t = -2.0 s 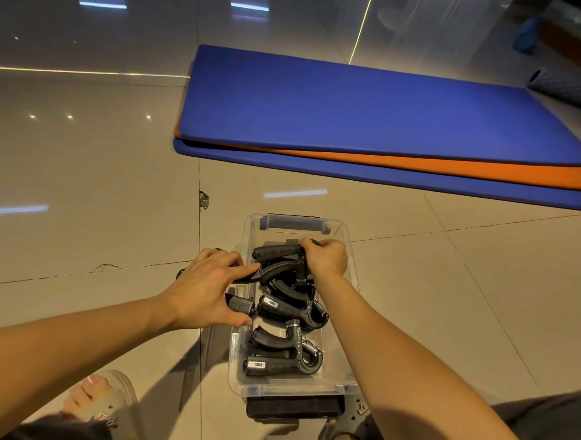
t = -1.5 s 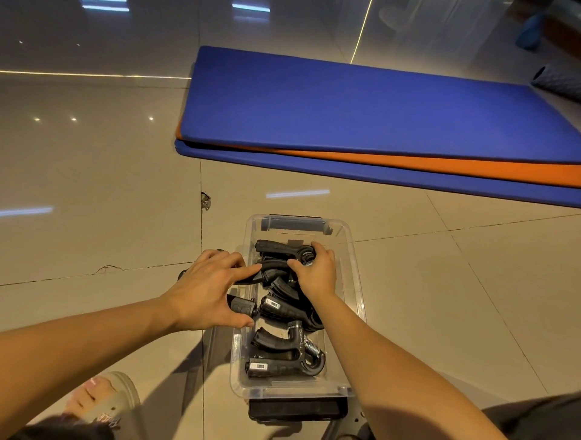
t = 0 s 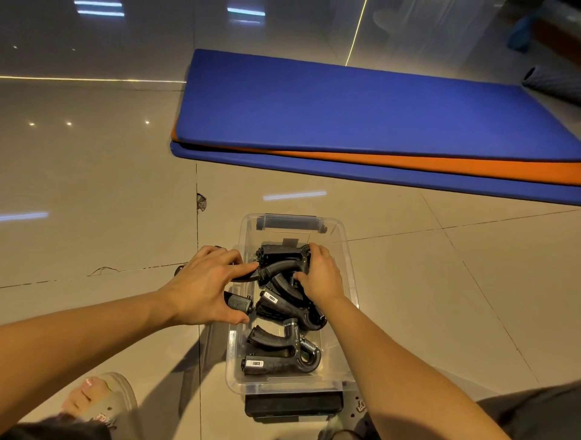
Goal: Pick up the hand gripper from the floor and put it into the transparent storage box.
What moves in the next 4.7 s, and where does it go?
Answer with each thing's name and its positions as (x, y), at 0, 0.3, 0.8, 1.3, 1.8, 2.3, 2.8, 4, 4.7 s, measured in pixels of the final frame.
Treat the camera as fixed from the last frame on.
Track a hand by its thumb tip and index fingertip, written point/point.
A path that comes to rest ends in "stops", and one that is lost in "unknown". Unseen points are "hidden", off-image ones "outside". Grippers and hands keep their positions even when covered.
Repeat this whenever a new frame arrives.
black hand gripper: (287, 260) (292, 263) (288, 274) (283, 290) (283, 290) (283, 290) hidden hidden hidden
black hand gripper: (216, 285) (221, 284) (258, 260) (286, 197) (292, 197) (288, 240) (296, 251) (287, 255) (283, 297)
left hand: (254, 314)/(259, 260) (260, 315)/(271, 258) (285, 299)/(297, 231) (282, 241)/(270, 214) (258, 199)/(259, 183) (254, 221)/(264, 206) (261, 247)/(256, 205) (243, 306)/(244, 237) (151, 317)/(145, 257)
right hand: (296, 273)/(309, 245) (295, 264)/(312, 237) (289, 250)/(285, 249) (300, 230)/(300, 223) (293, 221)/(295, 224) (289, 263)/(308, 207) (297, 264)/(304, 229) (295, 264)/(301, 244) (182, 257)/(196, 228)

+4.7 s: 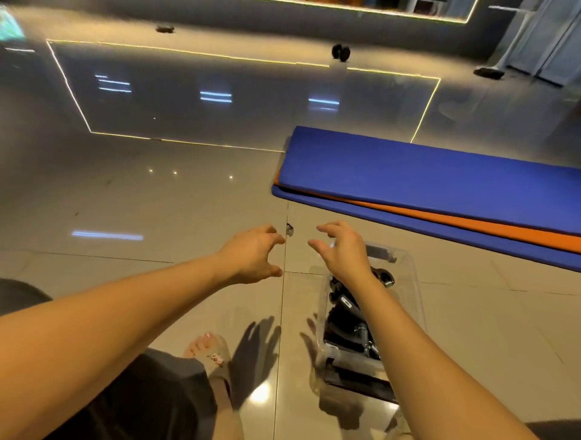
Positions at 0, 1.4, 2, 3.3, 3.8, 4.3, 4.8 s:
black hand gripper: hidden outside outside outside outside outside (11, 199)
left hand: (285, 271)/(284, 236) outside outside outside outside outside outside
right hand: (309, 238)/(317, 225) outside outside outside outside outside outside/(42, 188)

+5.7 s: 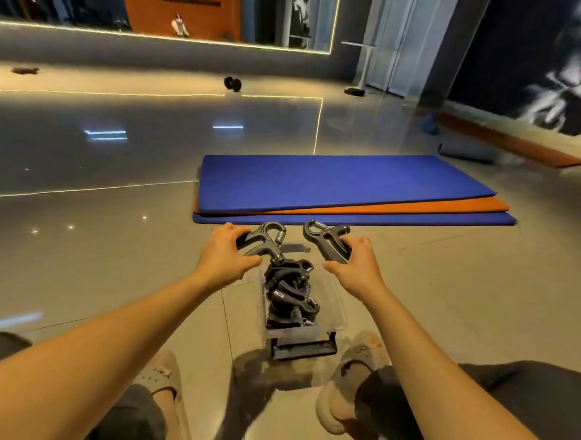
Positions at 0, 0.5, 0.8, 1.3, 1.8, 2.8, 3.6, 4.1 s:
black hand gripper: (263, 241) (286, 260) (294, 257) (297, 265) (298, 262) (292, 264) stops
black hand gripper: (328, 239) (340, 240) (331, 233) (327, 234) (329, 237) (312, 211) (318, 226) (326, 218)
left hand: (264, 256)/(255, 228) (284, 269)/(280, 249) (292, 262)/(288, 249) (298, 268)/(294, 253) (296, 268)/(291, 246) (297, 201)/(295, 198) (322, 217)/(321, 206) (311, 227)/(317, 223)
right hand: (322, 263)/(334, 241) (336, 256)/(346, 243) (328, 247)/(338, 235) (325, 247)/(336, 234) (326, 250)/(337, 237) (309, 231)/(321, 204) (325, 213)/(326, 208) (344, 206)/(342, 200)

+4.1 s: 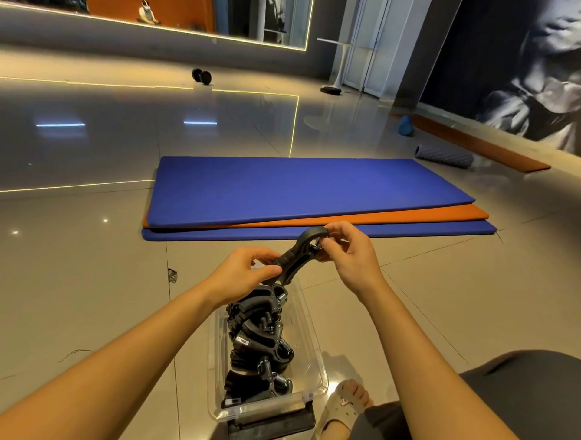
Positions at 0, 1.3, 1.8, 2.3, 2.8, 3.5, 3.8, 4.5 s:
black hand gripper: (298, 256) (278, 296) (270, 337) (269, 341) (264, 341) (233, 362) (233, 362) hidden
left hand: (279, 266)/(288, 259) (269, 314)/(265, 279) (262, 348)/(266, 312) (256, 351)/(262, 315) (251, 338)/(245, 307) outside unknown
right hand: (322, 238)/(320, 231) (311, 291)/(307, 288) (310, 323)/(308, 304) (312, 324)/(309, 304) (298, 324)/(311, 305) outside outside unknown

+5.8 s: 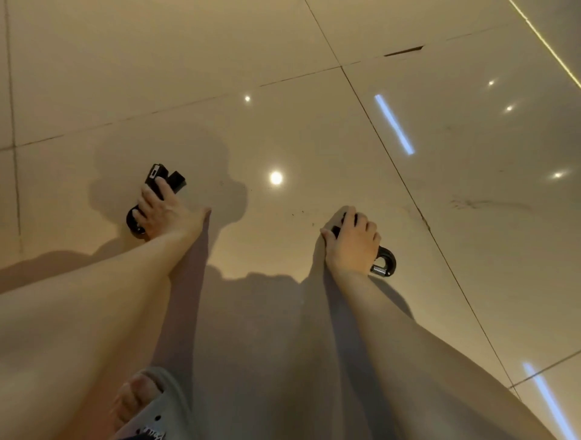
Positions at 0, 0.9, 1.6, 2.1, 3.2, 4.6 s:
black hand gripper: (154, 200) (247, 225) hidden hidden hidden hidden
black hand gripper: (365, 249) (357, 289) outside hidden hidden hidden
left hand: (210, 206)/(158, 180) (274, 250)/(240, 214) unknown
right hand: (327, 227)/(354, 209) (340, 277)/(365, 267) unknown

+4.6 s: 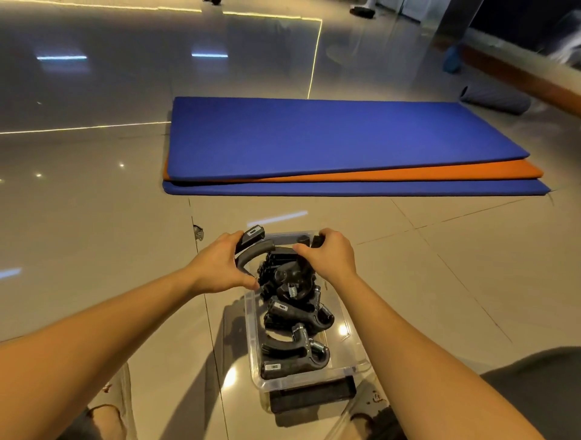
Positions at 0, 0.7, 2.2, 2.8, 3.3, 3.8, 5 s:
black hand gripper: (249, 251) (255, 258) (299, 263) (306, 287) (302, 333) (308, 349) (303, 338)
black hand gripper: (300, 265) (299, 263) hidden (310, 260) (310, 260) (308, 265) (317, 272)
left hand: (263, 283)/(256, 240) (268, 290)/(263, 250) (275, 248)/(280, 243) (310, 304)/(301, 284) (291, 353)/(295, 320) (297, 371)/(299, 331) (293, 356)/(294, 316)
right hand: (294, 245)/(313, 244) (302, 240)/(320, 240) (321, 240)/(319, 247) (330, 278)/(331, 288) (327, 261)/(333, 259) (313, 243)/(320, 232) (328, 271)/(325, 256)

